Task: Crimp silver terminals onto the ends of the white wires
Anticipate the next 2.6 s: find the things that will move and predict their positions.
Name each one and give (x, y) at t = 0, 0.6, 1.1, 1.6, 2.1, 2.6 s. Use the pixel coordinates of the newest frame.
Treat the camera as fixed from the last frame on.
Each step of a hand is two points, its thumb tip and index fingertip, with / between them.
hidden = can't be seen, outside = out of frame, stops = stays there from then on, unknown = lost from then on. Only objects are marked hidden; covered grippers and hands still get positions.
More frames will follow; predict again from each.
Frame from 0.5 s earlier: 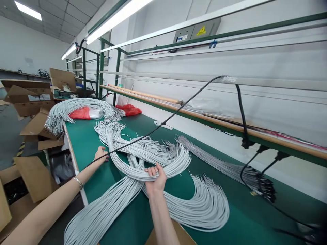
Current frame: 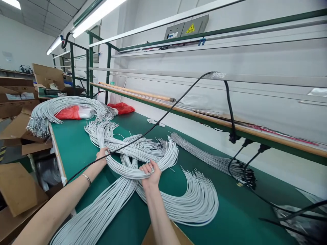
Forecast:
bundle of white wires: (128, 171) (129, 143) (125, 138) (122, 139) (120, 139) (117, 139)
right hand: (150, 157)/(146, 155) (161, 128)/(158, 129) (157, 119)/(156, 119) (147, 147)/(149, 145) (150, 146)/(153, 144) (159, 161)/(161, 161)

